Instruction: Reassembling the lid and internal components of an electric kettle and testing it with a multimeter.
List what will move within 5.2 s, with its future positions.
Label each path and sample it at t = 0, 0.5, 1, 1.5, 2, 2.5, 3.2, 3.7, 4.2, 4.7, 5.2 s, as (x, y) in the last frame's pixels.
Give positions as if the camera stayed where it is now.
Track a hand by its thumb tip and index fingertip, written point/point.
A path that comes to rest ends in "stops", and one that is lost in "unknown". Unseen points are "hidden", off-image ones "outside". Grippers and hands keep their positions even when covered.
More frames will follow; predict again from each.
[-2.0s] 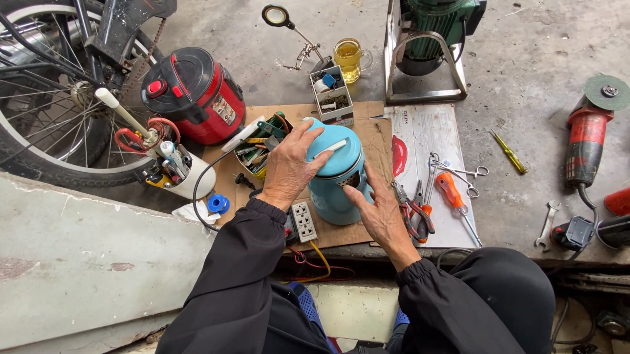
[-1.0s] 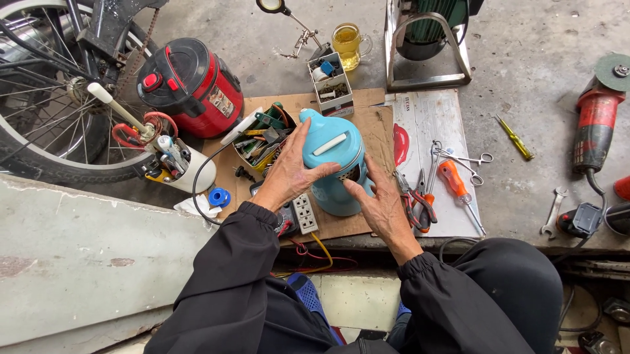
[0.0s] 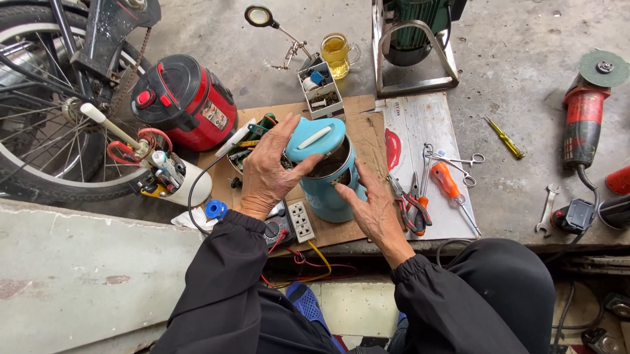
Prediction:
light blue electric kettle with hinged lid: (329, 177) (323, 171) (303, 171) (296, 172) (297, 173) (297, 173) (301, 172) (301, 172) (303, 173) (318, 174) (319, 172)
left hand: (322, 155)/(299, 116) (297, 124)/(297, 115) (289, 125)/(289, 117) (289, 127)/(289, 119) (290, 128)/(290, 120) (291, 128)/(290, 119) (293, 130)/(292, 121) (294, 130)/(292, 121) (290, 125)/(288, 118) (261, 106)/(269, 109) (289, 121)/(279, 107)
right hand: (335, 186)/(354, 159) (333, 177)/(351, 149) (316, 133)/(312, 115) (310, 132)/(303, 119) (312, 132)/(307, 122) (307, 133)/(308, 119) (316, 125)/(325, 126) (313, 126)/(322, 128) (321, 127)/(330, 117) (302, 129)/(314, 99) (308, 115)/(321, 102)

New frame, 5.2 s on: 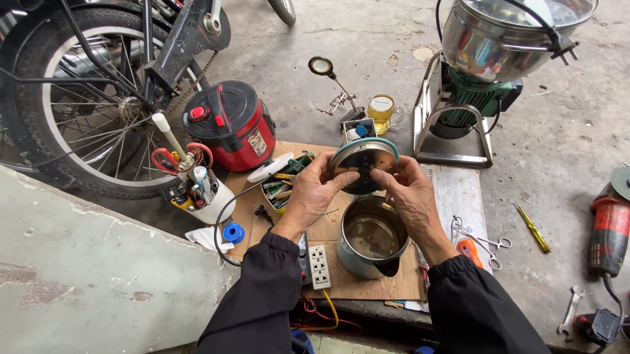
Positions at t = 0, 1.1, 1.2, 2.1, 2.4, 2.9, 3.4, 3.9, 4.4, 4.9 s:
light blue electric kettle with hinged lid: (372, 228) outside outside outside (388, 345) (386, 341) (383, 346) stops
left hand: (358, 176)/(350, 161) (355, 246)/(351, 212) (356, 270)/(359, 227) (379, 261)/(374, 228) (376, 254)/(372, 231) (375, 250)/(371, 232) (371, 251)/(366, 236) (363, 251)/(369, 240) (347, 238)/(362, 246) (346, 237)/(360, 245)
right hand: (373, 173)/(385, 164) outside outside (412, 258)/(420, 237) (411, 257)/(404, 239) (389, 283)/(410, 219) (377, 294)/(389, 214) (377, 295)/(386, 217) (379, 290)/(386, 219) (379, 289)/(382, 219)

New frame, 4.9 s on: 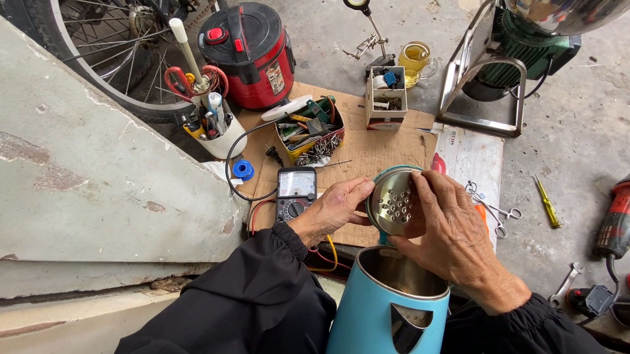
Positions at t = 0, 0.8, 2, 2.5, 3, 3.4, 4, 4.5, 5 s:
left hand: (372, 183)/(383, 195) (370, 186)/(385, 185) (398, 207)/(388, 190) (394, 202)/(386, 189) (376, 180)/(387, 185) stops
right hand: (395, 239)/(415, 170) (396, 243)/(417, 173) (448, 207)/(436, 195) (394, 246)/(421, 174) (397, 245)/(417, 176) (396, 245)/(411, 183) (396, 247)/(417, 180) (393, 252)/(440, 177) (394, 252)/(441, 175)

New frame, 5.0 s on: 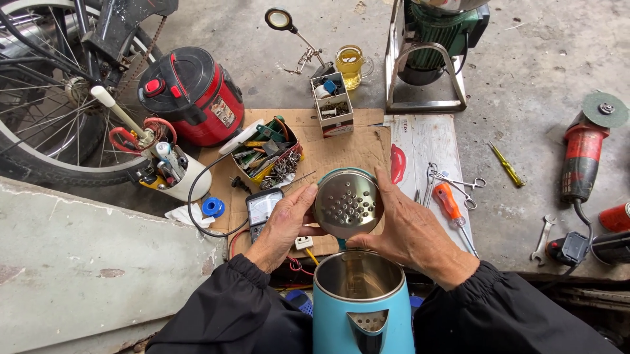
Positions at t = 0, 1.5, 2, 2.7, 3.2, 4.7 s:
light blue electric kettle with hinged lid: (361, 291) (356, 291) (352, 292) (352, 296) (353, 313) (356, 311)
left hand: (314, 189)/(331, 190) (318, 200)/(318, 172) (312, 195)/(322, 186) (308, 196)/(321, 186) (329, 220)/(334, 199) (340, 228)/(335, 210)
right hand: (353, 251)/(378, 167) (349, 247)/(359, 166) (351, 248)/(355, 169) (351, 245)/(356, 171) (365, 223)/(360, 186) (367, 217)/(355, 203)

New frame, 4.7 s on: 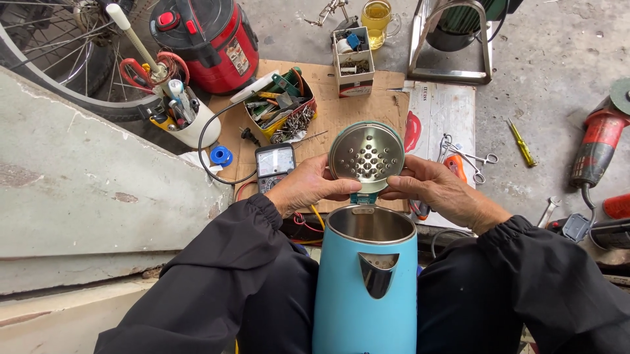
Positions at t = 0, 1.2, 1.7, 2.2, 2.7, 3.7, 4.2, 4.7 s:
light blue electric kettle with hinged lid: (367, 269) (373, 259) (371, 259) (365, 252) (366, 245) (369, 247) (369, 258) (372, 267)
left hand: (359, 188)/(354, 170) (354, 195)/(353, 176) (348, 170)/(355, 162) (343, 159)/(356, 156) (326, 148)/(349, 167) (329, 147)/(352, 164) (347, 194)/(358, 172) (352, 205)/(365, 181)
right hand: (390, 179)/(377, 164) (405, 186)/(389, 162) (388, 189)/(405, 137) (361, 208)/(360, 138) (366, 207)/(373, 158) (368, 207)/(377, 166) (420, 177)/(404, 166) (413, 193)/(397, 186)

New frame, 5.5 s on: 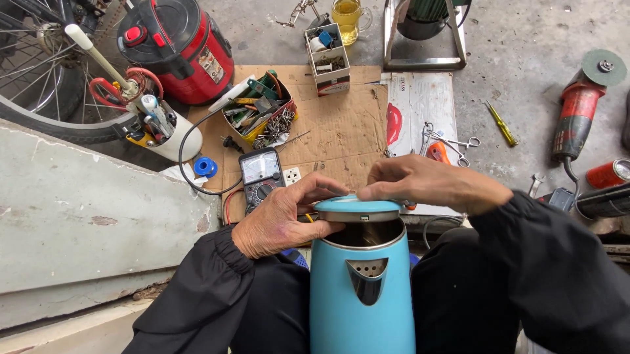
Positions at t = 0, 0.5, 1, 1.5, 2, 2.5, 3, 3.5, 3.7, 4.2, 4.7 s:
light blue electric kettle with hinged lid: (361, 276) (356, 278) (355, 279) (356, 278) (356, 277) (365, 285) (359, 296) (354, 289) (351, 287) stops
left hand: (340, 229)/(343, 191) (332, 226)/(337, 188) (329, 224)/(334, 187) (331, 223)/(334, 187) (329, 219)/(332, 186) (334, 196)/(340, 177) (323, 237)/(338, 208) (316, 239)/(335, 218) (316, 240)/(336, 217) (313, 243)/(334, 223) (320, 238)/(331, 197)
right hand: (366, 193)/(373, 195) (357, 194)/(358, 196) (356, 183)/(358, 192) (360, 185)/(360, 191) (367, 164)/(363, 190) (390, 150)/(373, 189) (378, 198)/(367, 206) (378, 213)/(364, 205) (373, 214)/(362, 206) (373, 216)/(363, 211) (381, 198)/(370, 201)

